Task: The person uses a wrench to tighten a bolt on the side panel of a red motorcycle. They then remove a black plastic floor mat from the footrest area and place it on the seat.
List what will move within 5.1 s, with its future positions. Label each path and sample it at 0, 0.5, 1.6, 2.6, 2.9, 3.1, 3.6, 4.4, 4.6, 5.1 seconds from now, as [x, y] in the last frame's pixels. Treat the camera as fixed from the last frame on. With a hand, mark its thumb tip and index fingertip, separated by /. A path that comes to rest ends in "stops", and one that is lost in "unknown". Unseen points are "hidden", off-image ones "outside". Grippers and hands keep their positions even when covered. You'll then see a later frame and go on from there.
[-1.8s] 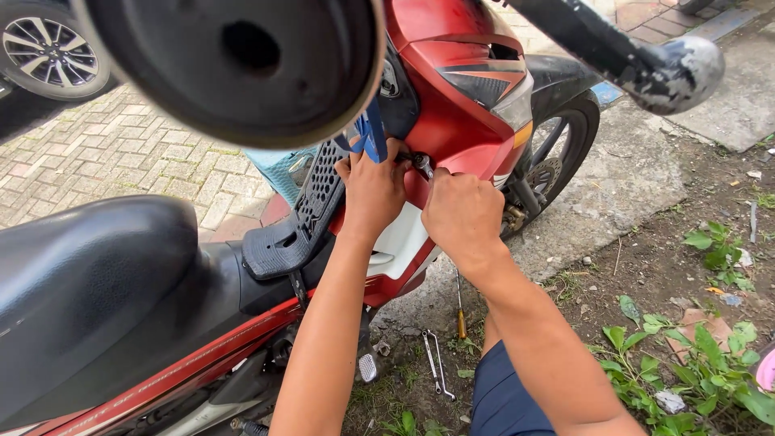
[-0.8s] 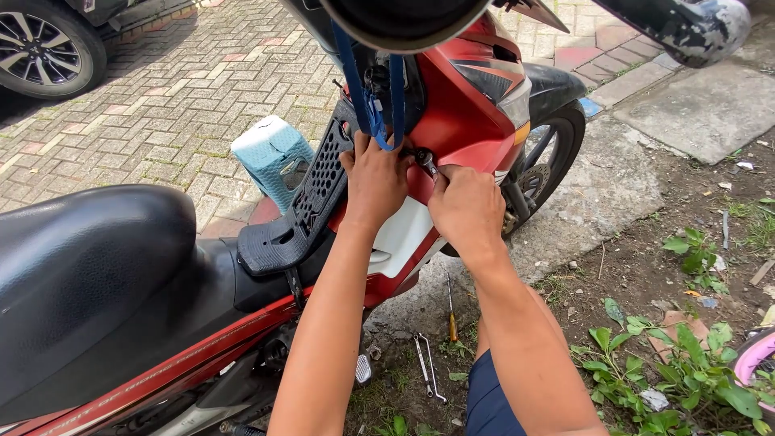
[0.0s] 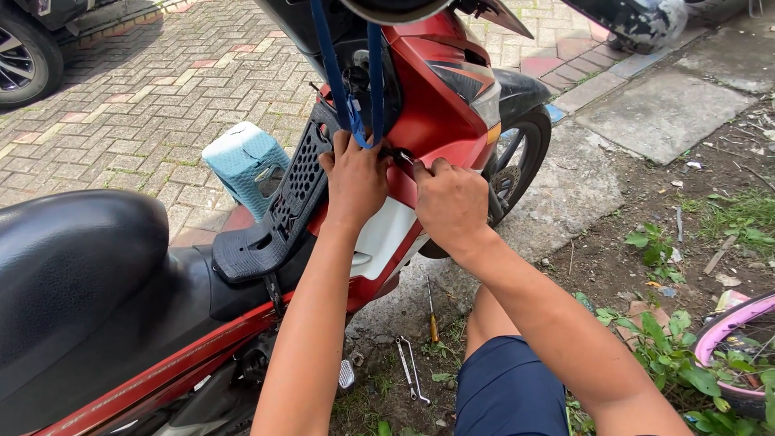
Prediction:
silver wrench: [412, 162] [410, 166] [420, 185] [415, 172] [414, 173] [412, 171] [410, 163] [413, 170] stops
right hand: [428, 181]/[418, 171] [416, 177]/[422, 178] [426, 199]/[423, 186] [419, 182]/[421, 177] [419, 183]/[421, 177] [418, 180]/[419, 177] [423, 179]/[420, 176] [422, 182]/[423, 187] [421, 186]/[419, 174] [420, 189]/[416, 182]

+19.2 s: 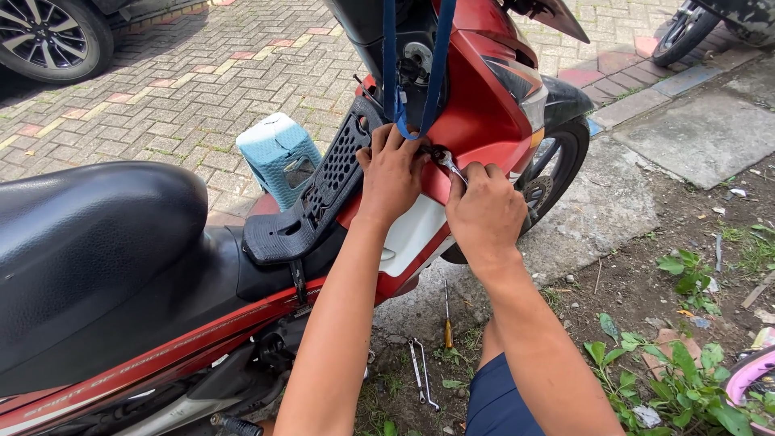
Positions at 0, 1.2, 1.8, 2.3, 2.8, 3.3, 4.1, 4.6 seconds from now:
silver wrench: [454, 170] [444, 166] [521, 216] [521, 246] [508, 251] [520, 254] [521, 242] [482, 159]
left hand: [427, 153]/[428, 144] [426, 154]/[429, 148] [429, 153]/[440, 133] [443, 157]/[445, 159] [441, 158]/[443, 158] [447, 163]/[447, 165] [430, 164]/[438, 159] [437, 141]/[442, 142]
right hand: [458, 180]/[468, 185] [455, 186]/[454, 179] [520, 229]/[510, 218] [521, 261]/[514, 251] [511, 264]/[506, 256] [523, 267]/[517, 259] [521, 254]/[514, 241] [487, 174]/[475, 168]

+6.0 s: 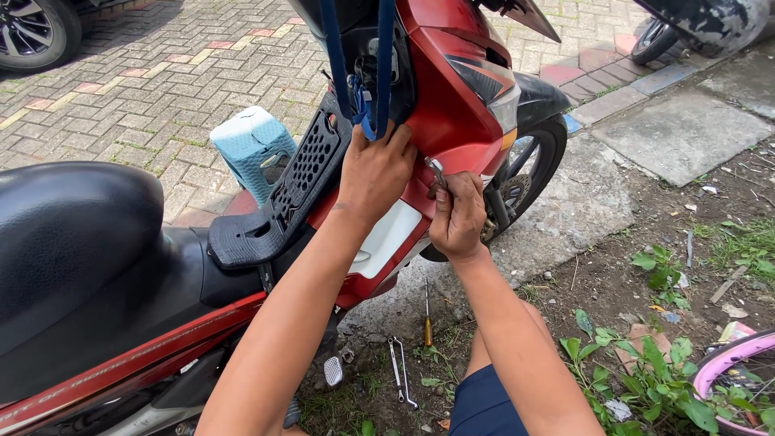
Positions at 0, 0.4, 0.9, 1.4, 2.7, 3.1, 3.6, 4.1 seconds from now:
left hand: [404, 144]/[411, 144] [400, 157]/[410, 157] [407, 146]/[418, 147] [404, 155]/[412, 154] [415, 164]/[414, 156] [363, 187]/[357, 183] [361, 194]/[358, 175] [362, 209]/[360, 183]

